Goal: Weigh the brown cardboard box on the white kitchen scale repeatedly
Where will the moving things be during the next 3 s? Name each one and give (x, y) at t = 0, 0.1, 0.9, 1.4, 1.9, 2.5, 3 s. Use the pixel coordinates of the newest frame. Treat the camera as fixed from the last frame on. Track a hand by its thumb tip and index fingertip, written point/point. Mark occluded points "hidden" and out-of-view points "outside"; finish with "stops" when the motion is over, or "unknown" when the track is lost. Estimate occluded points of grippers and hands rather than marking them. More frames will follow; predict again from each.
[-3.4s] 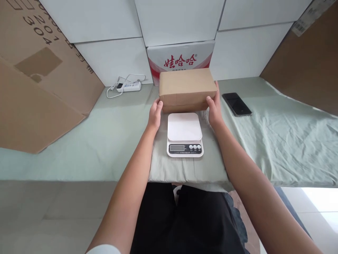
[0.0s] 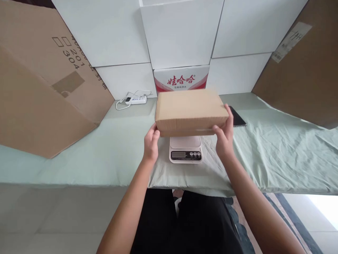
small brown cardboard box: (191, 113) (188, 103) (186, 105) (187, 107) (186, 107) (186, 108) (189, 107)
left hand: (159, 127)/(164, 121) (162, 114)/(165, 112) (168, 122)/(167, 111) (165, 120)/(165, 111) (167, 114)/(169, 110) (167, 111)/(169, 111) (166, 118)/(170, 113)
right hand: (211, 125)/(222, 103) (208, 111)/(217, 91) (201, 111)/(206, 98) (207, 108)/(212, 98) unknown

